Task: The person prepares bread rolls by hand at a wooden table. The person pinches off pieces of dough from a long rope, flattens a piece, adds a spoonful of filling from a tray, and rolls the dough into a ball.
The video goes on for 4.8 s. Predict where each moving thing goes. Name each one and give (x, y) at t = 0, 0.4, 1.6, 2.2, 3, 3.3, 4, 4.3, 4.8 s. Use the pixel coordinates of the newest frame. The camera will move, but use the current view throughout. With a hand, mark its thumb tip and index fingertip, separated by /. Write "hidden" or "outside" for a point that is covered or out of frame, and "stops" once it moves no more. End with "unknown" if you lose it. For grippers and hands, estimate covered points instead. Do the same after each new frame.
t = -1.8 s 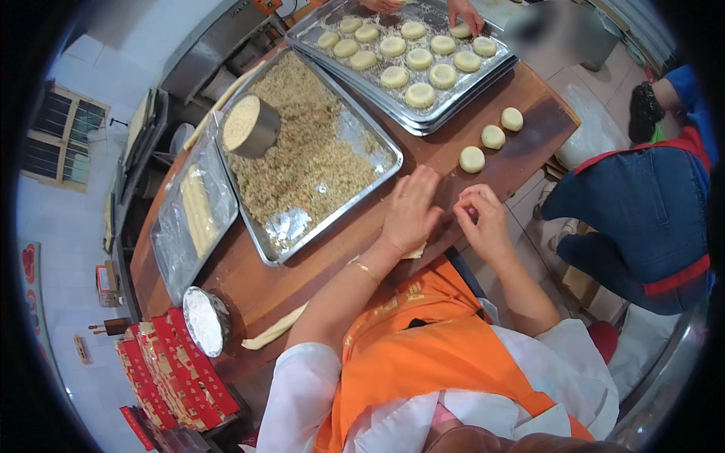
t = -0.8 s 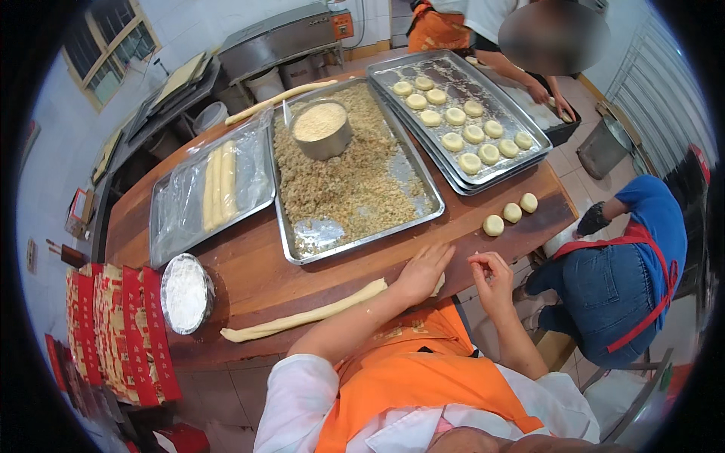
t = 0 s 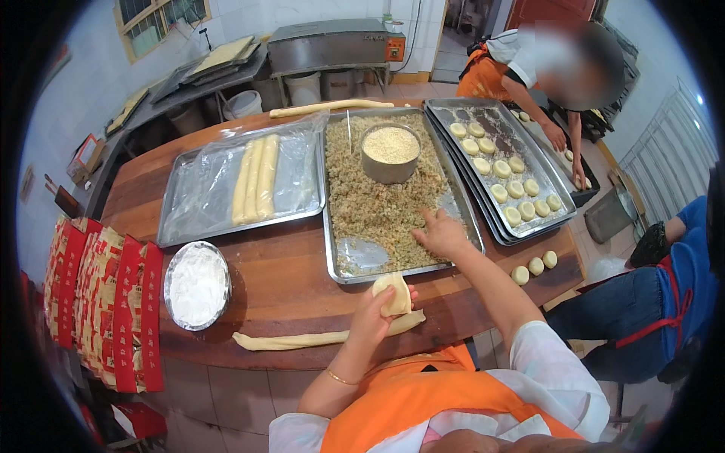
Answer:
round dough piece: (392, 294) (395, 294) (387, 289) (390, 279) (401, 234) (396, 230) (395, 247) (399, 249) (393, 239)
left hand: (392, 288)/(400, 278) (392, 288)/(399, 278) (382, 279)/(387, 273) (389, 269)/(391, 263) (385, 224)/(398, 219) (392, 229)/(398, 223) (373, 225)/(388, 231) (372, 226)/(390, 235) (381, 217)/(391, 221)
right hand: (421, 231)/(429, 214) (415, 227)/(422, 228) (443, 186)/(430, 198) (444, 187)/(430, 193) (407, 239)/(403, 221) (405, 242)/(404, 230) (405, 244)/(401, 218) (398, 248)/(392, 222) (415, 221)/(403, 195)

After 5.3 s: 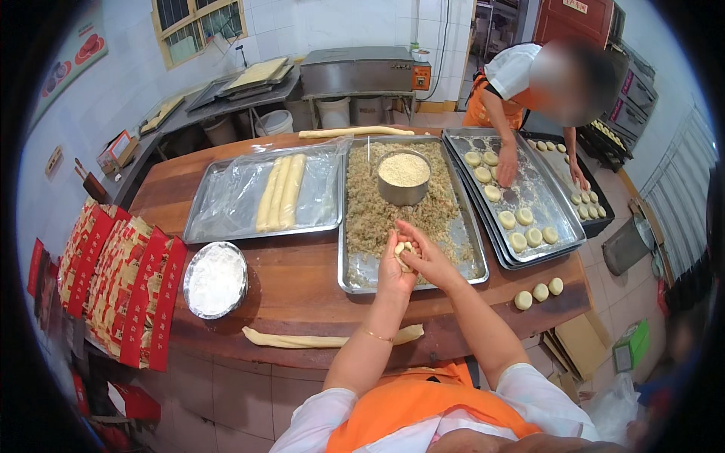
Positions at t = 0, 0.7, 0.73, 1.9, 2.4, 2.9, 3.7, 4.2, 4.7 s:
round dough piece: (404, 253) (403, 264) (404, 265) (410, 285) (420, 297) (425, 291) (431, 296) (450, 300) (434, 314)
left hand: (390, 230)/(400, 237) (392, 245)/(405, 248) (391, 244)/(406, 248) (384, 266)/(416, 264) (399, 279)/(423, 268) (397, 281)/(426, 272) (405, 280)/(422, 267) (421, 293)/(434, 273) (399, 305)/(412, 281)
right hand: (403, 254)/(401, 222) (403, 272)/(390, 241) (404, 271)/(391, 240) (414, 297)/(422, 241) (404, 305)/(400, 270) (415, 283)/(402, 270) (433, 288)/(413, 288) (461, 297)/(430, 296) (440, 319)/(408, 305)

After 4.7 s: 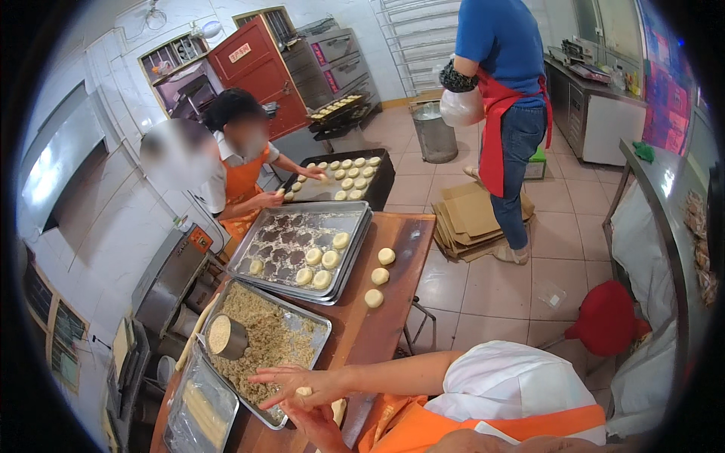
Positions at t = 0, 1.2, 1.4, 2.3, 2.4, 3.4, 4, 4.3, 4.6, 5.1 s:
round dough piece: (304, 394) (283, 419) (280, 419) (285, 422) (285, 421) (282, 423) (294, 420) (308, 412) (325, 391) (356, 365)
small dough scrap: hidden hidden hidden hidden hidden (301, 392) hidden hidden hidden (382, 337)
left hand: (281, 411)/(283, 388) (291, 417)/(299, 398) (288, 422)/(296, 393) (292, 417)/(296, 397) (292, 417)/(296, 397) (279, 425)/(287, 410) (292, 415)/(305, 403) (304, 404)/(318, 391) (334, 385)/(335, 371) (363, 365)/(348, 353)
right hand: (285, 401)/(276, 409) (271, 410)/(274, 422) (269, 407)/(277, 421) (271, 407)/(278, 424) (272, 407)/(280, 423) (298, 408)/(292, 406) (311, 403)/(305, 401) (324, 398)/(317, 397) (326, 347)/(324, 346) (380, 340)/(368, 330)

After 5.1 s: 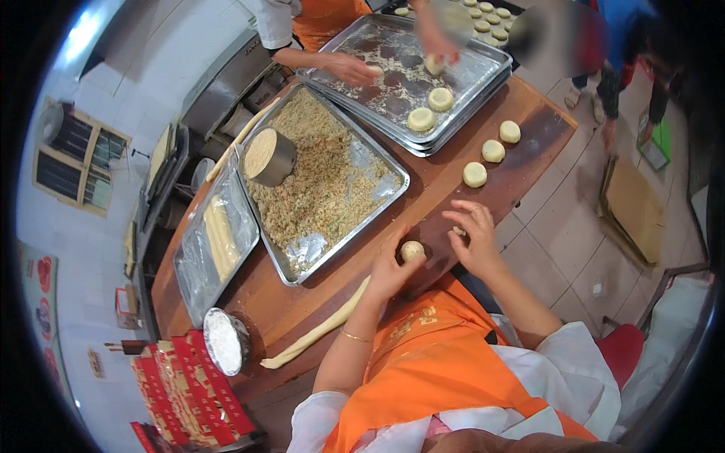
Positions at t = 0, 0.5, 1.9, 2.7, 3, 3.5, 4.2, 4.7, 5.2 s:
round dough piece: (412, 251) hidden (436, 219) (502, 129) (507, 133) stops
flattened dough piece: hidden hidden hidden hidden hidden hidden (387, 283) (411, 255) (413, 270)
left hand: (419, 252)/(408, 227) (419, 225)/(412, 195) (414, 228)/(419, 216) (364, 310)/(345, 295) (368, 314)/(354, 303) (371, 294)/(364, 285) (370, 286)/(367, 283) (410, 288)/(393, 258) (403, 275)/(397, 265)
right hand: (454, 233)/(449, 215) (480, 234)/(477, 221) (439, 232)/(431, 197) (502, 136)/(500, 130) (382, 276)/(374, 264) (374, 295)/(367, 280) (375, 292)/(380, 295) (408, 260)/(405, 256) (462, 239)/(454, 225)

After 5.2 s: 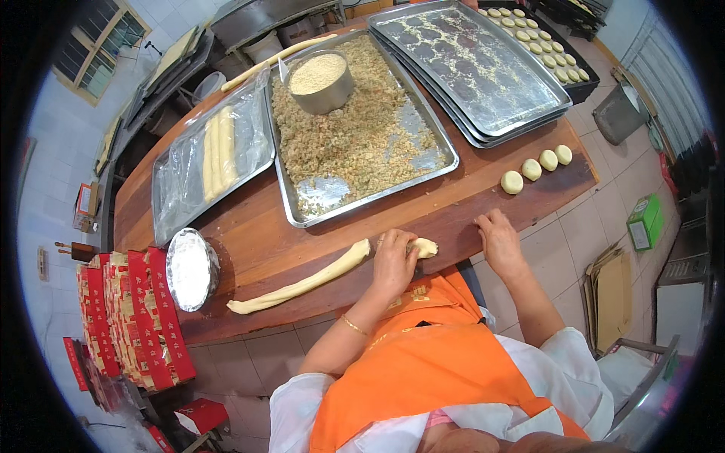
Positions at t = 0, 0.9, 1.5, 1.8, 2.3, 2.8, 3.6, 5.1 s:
long dough rope: (306, 284) (306, 284) (306, 284) (301, 287) (301, 287) (280, 295) stops
flattened dough piece: (424, 248) (421, 261) (419, 247) (427, 239) (427, 239) (417, 247) (419, 258) (359, 270)
left hand: (416, 249)/(414, 237) (453, 231)/(455, 192) (403, 238)/(399, 209) (363, 267)/(359, 249) (374, 256)/(371, 251) (382, 245)/(381, 215) (450, 222)/(447, 184) (351, 268)/(349, 261)
right hand: (480, 234)/(479, 219) (490, 212)/(491, 201) (447, 238)/(444, 234) (377, 261)/(373, 239) (379, 254)/(377, 247) (423, 242)/(423, 239) (482, 230)/(471, 219) (296, 159)/(293, 150)

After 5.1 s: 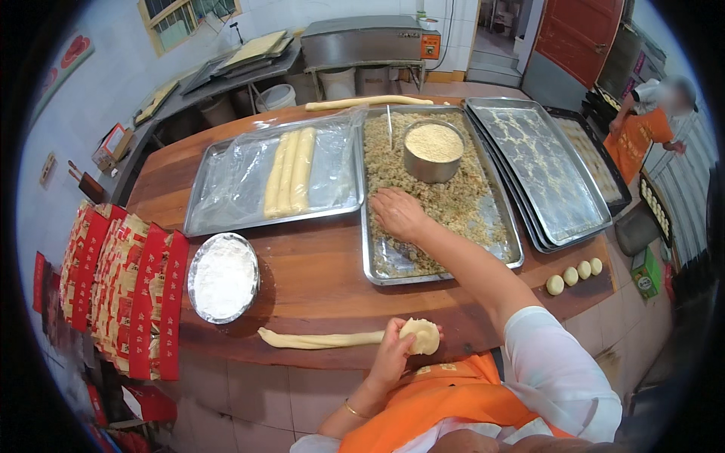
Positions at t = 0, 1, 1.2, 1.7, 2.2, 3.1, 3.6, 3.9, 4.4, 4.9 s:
flattened dough piece: (420, 336) (391, 278) (393, 277) (382, 298) (403, 312) (415, 287) (429, 255) (431, 247) (434, 238) (435, 237)
left hand: (415, 333)/(412, 326) (381, 277)/(381, 270) (382, 275)/(382, 267) (370, 294)/(379, 279) (390, 308)/(402, 291) (411, 281)/(417, 267) (426, 243)/(426, 239) (429, 236)/(431, 233) (429, 229)/(436, 225) (415, 219)/(443, 213)
right hand: (378, 212)/(377, 203) (383, 239)/(382, 231) (412, 251)/(411, 242) (440, 245)/(441, 221) (446, 211)/(449, 219) (473, 191)/(456, 199) (474, 192)/(464, 212) (452, 221)/(452, 208) (447, 241)/(444, 230) (447, 239)/(449, 231)

